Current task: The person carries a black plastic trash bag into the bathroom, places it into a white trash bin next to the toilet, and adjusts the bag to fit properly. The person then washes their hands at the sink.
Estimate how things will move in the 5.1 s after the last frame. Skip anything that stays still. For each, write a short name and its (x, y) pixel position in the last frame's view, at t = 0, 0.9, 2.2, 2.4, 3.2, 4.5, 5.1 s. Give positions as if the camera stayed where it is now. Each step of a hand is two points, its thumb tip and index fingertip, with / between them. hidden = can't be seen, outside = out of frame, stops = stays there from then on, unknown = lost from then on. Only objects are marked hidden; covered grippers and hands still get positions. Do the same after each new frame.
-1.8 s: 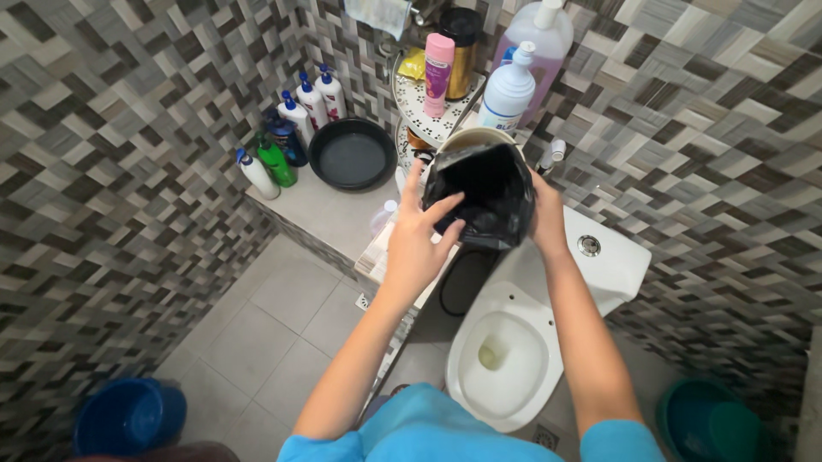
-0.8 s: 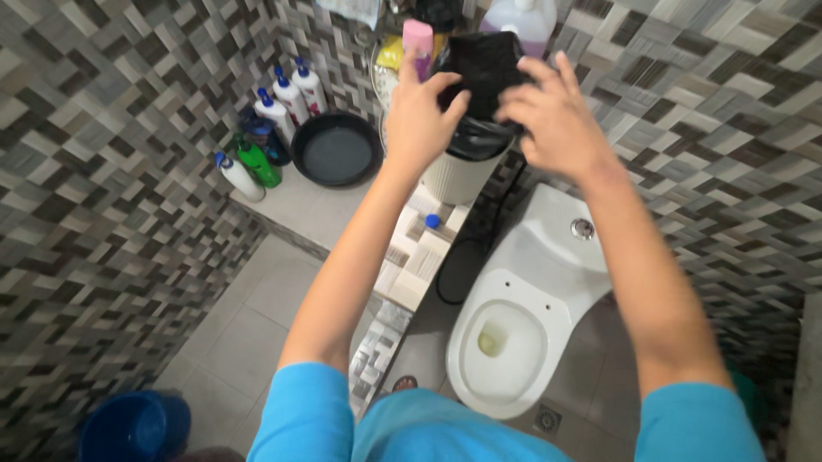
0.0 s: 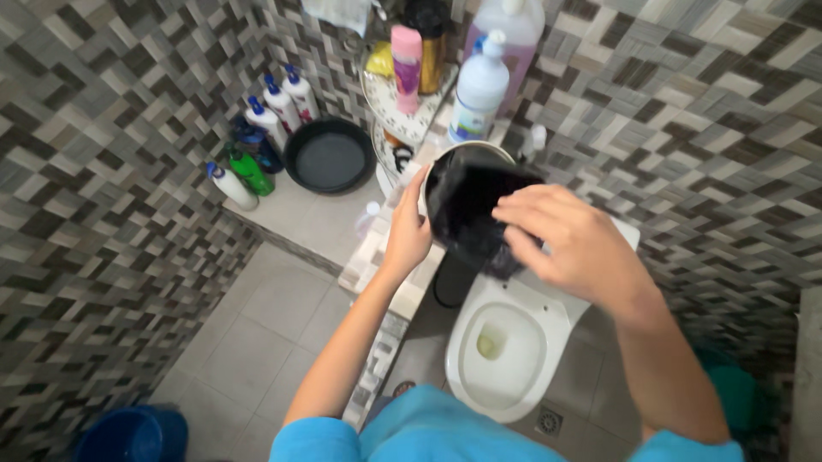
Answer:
black plastic trash bag: (478, 212) (509, 229) (469, 128) (459, 131) (461, 128) (461, 139) (481, 129)
off-white ribbed trash bin: (443, 160) (443, 190) (438, 215) (438, 215) (438, 215) (438, 215) (460, 207)
left hand: (437, 210)/(425, 171) (451, 246)/(438, 198) (431, 169)/(460, 150) (410, 161)/(422, 165) (421, 127)/(431, 97) (429, 175)/(425, 151) (439, 202)/(443, 189)
right hand: (510, 240)/(501, 217) (448, 202)/(446, 194) (518, 174)/(484, 167) (512, 167)/(493, 164) (500, 117)/(497, 82) (518, 173)/(523, 157) (524, 143)/(525, 130)

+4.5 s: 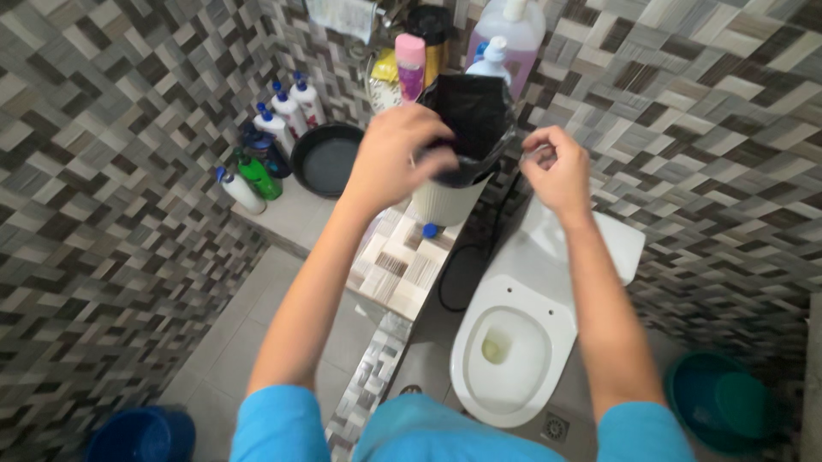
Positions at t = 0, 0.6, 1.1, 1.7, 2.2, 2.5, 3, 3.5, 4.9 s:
black plastic trash bag: (470, 123) (489, 122) (479, 107) (469, 124) (472, 120) (477, 124) (471, 126) (467, 129) (481, 130)
off-white ribbed trash bin: (446, 203) (467, 196) (449, 199) stops
left hand: (439, 159)/(435, 135) (447, 190)/(451, 178) (432, 130)/(448, 126) (428, 124)/(432, 124) (427, 99)/(434, 72) (433, 104)/(443, 79) (415, 96)/(429, 82) (422, 108)/(430, 82) (465, 150)/(464, 141)
right hand: (526, 162)/(531, 146) (532, 136)/(533, 123) (466, 183)/(463, 144) (495, 106)/(498, 94) (515, 102)/(521, 74) (502, 96)/(508, 69) (511, 82)/(514, 69) (484, 159)/(489, 143) (523, 150)/(518, 131)

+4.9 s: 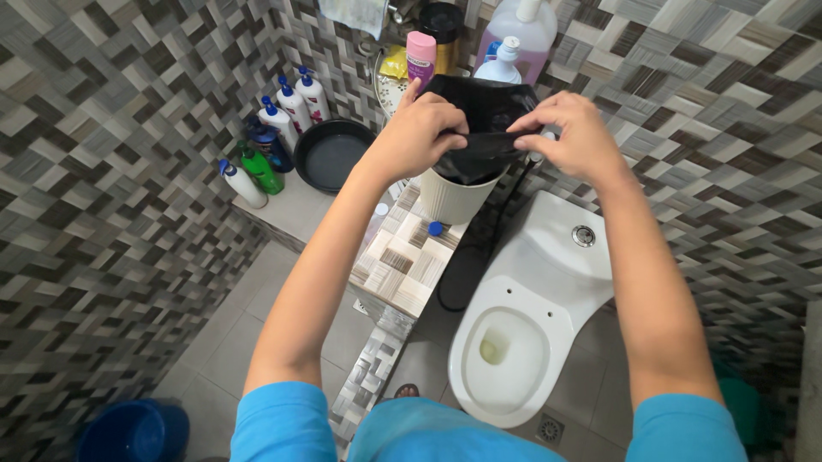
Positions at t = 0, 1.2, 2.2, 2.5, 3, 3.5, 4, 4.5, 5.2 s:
black plastic trash bag: (478, 126) (473, 120) (470, 123) (477, 123) (476, 117) (462, 124) (460, 110) stops
left hand: (461, 146)/(461, 137) (448, 140)/(460, 125) (458, 144)/(453, 135) (455, 161)/(463, 141) (410, 153)/(400, 133) (416, 167)/(402, 138) (438, 138)/(447, 128) (429, 141)/(427, 129) (443, 146)/(445, 135)
right hand: (518, 146)/(514, 127) (445, 190)/(439, 184) (493, 142)/(490, 124) (509, 151)/(511, 134) (509, 182)/(513, 168) (445, 194)/(445, 185) (506, 126)/(489, 119) (496, 132)/(500, 115) (491, 150)/(494, 130)

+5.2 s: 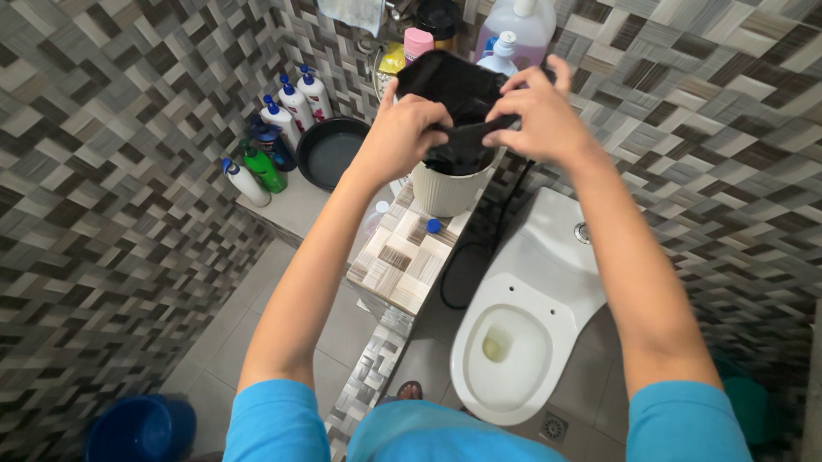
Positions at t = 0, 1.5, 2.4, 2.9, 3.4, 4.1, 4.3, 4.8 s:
black plastic trash bag: (459, 109) (456, 110) (470, 103) (467, 102) (491, 121) (482, 123) (480, 125) (472, 129)
off-white ribbed trash bin: (447, 191) (447, 191) (447, 191) (447, 191) (452, 206) stops
left hand: (442, 141)/(444, 130) (441, 142)/(438, 135) (462, 128)/(458, 125) (459, 149)/(459, 138) (448, 140)/(452, 123) (454, 160)/(464, 142) (453, 159)/(445, 150) (419, 165)/(417, 152)
right hand: (490, 146)/(493, 126) (512, 125)/(498, 122) (489, 145)/(495, 138) (515, 158)/(512, 153) (459, 202)/(460, 193) (510, 159)/(512, 136) (520, 158)/(523, 142) (511, 118)/(501, 108)

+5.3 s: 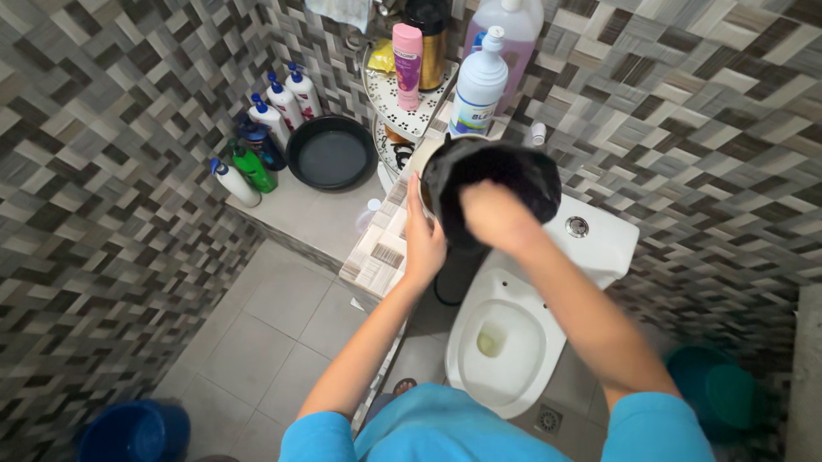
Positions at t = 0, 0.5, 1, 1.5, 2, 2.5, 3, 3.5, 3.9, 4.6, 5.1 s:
black plastic trash bag: (491, 180) (481, 211) (479, 211) (484, 201) (438, 135) (464, 82) (454, 80) (466, 80) (463, 78) (466, 95) (466, 95)
off-white ribbed trash bin: (432, 160) (428, 165) (429, 166) (427, 162) (426, 176) (450, 170) (439, 168) (447, 169) (448, 166) (448, 176) (448, 176)
left hand: (435, 215)/(412, 170) (445, 219)/(406, 184) (446, 221)/(408, 187) (435, 229)/(413, 186) (432, 173)/(400, 137) (422, 125)/(385, 83) (410, 102)/(411, 92) (416, 156)/(401, 123) (421, 165)/(406, 129) (408, 266)/(406, 242) (428, 269)/(432, 243)
right hand: (472, 210)/(468, 209) (470, 203)/(463, 191) (473, 188)/(472, 188) (455, 218)/(448, 213) (471, 133)/(456, 124) (520, 77)/(532, 49) (512, 50)/(526, 41) (473, 172)/(490, 137) (475, 167)/(489, 137) (424, 238)/(421, 226) (445, 247)/(444, 234)

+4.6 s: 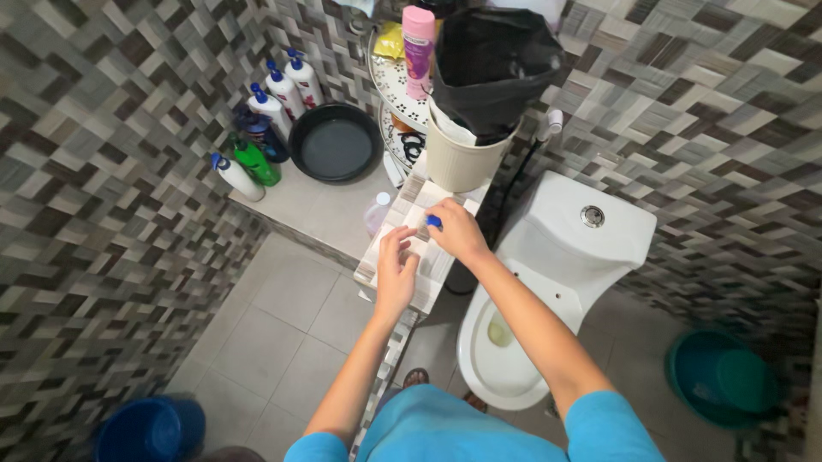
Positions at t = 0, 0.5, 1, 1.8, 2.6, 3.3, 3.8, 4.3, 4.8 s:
left hand: (415, 256)/(413, 230) (436, 260)/(441, 233) (547, 295)/(556, 278) outside outside outside outside outside outside
right hand: (431, 227)/(428, 214) (453, 237)/(453, 223) (606, 309)/(577, 295) outside outside outside outside outside outside

